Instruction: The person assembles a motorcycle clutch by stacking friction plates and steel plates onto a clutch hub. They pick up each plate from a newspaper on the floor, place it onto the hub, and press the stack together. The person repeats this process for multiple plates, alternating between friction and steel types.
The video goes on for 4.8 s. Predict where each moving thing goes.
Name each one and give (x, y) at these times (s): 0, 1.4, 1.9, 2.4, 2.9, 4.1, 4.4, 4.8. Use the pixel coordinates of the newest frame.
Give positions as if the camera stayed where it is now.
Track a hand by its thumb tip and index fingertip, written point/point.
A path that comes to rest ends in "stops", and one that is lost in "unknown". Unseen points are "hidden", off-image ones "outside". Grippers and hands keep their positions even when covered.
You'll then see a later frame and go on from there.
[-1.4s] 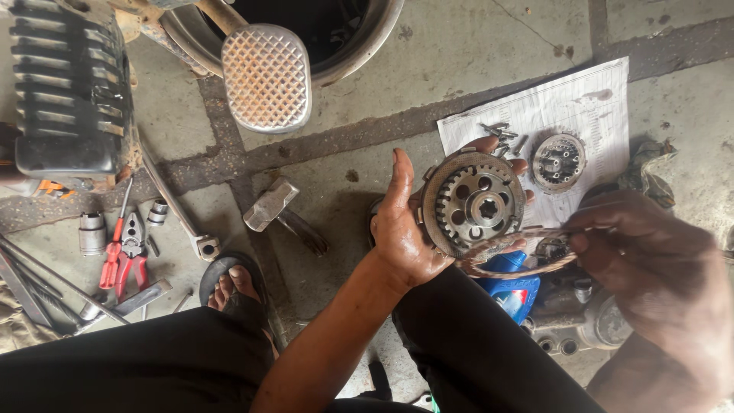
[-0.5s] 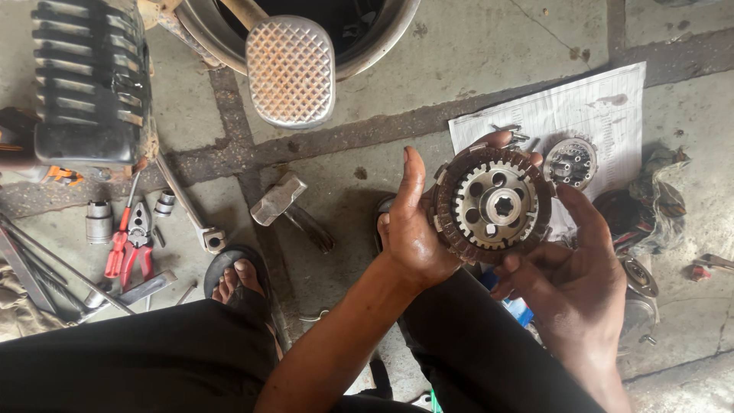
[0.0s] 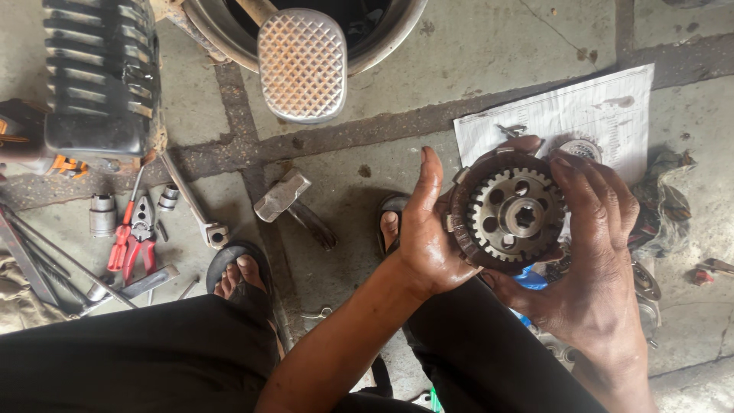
toothed metal clutch hub: (513, 215) (510, 212) (513, 210) (518, 208) (521, 212) (531, 227) stops
brown friction plate: (509, 211) (507, 209) (510, 208) (515, 207) (516, 209) (526, 220) (523, 217) hidden
silver steel clutch plate: (577, 158) (577, 158) (587, 162) (598, 161) (598, 161) (673, 244) (623, 215) (614, 214)
left hand: (420, 148)/(523, 155) (415, 143)/(529, 144) (419, 145)/(529, 146) (423, 144)/(539, 144) (425, 145)/(539, 140) (432, 146)/(561, 148) (433, 148)/(553, 149) (432, 150)/(549, 155)
right hand: (491, 271)/(561, 164) (587, 199)/(603, 186) (568, 174)/(579, 171) (563, 178)/(588, 163) (553, 171)/(564, 165) (630, 266)/(623, 253) (588, 244)/(619, 211) (509, 287)/(592, 174)

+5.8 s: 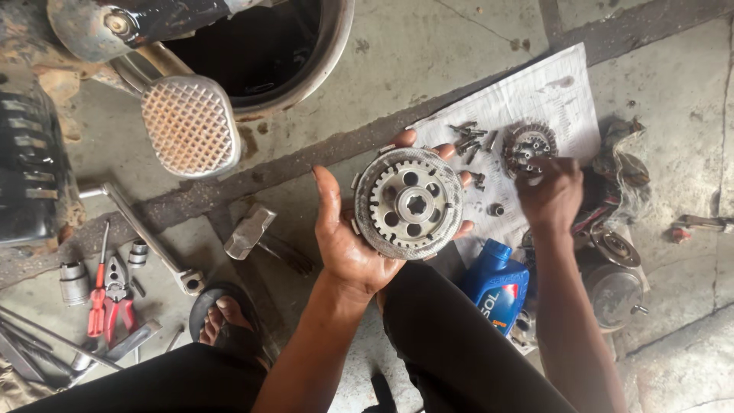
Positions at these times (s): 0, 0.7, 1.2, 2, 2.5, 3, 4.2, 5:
toothed metal clutch hub: (412, 203) (419, 209) (431, 208) (447, 208) (453, 211) (457, 214) (419, 203) (415, 203)
silver steel clutch plate: (409, 203) (418, 209) (429, 208) hidden hidden hidden hidden hidden
brown friction plate: (529, 149) (533, 152) (537, 176) (434, 210) (441, 212) (446, 214) (415, 203) (412, 202)
silver steel clutch plate: hidden hidden (499, 164) (499, 164) (499, 164) hidden (525, 152) (523, 153)
left hand: (314, 169)/(412, 140) (323, 169)/(423, 142) (340, 165)/(430, 151) (347, 160)/(445, 150) (349, 164)/(456, 146) (357, 167)/(452, 161) (322, 169)/(419, 141) (321, 167)/(416, 139)
right hand: (524, 164)/(531, 153) (557, 135)/(567, 151) (592, 211)/(589, 192) (449, 265)/(441, 264) (437, 285)/(445, 278) (432, 276)/(481, 157) (515, 160)/(517, 167) (532, 153)/(532, 169)

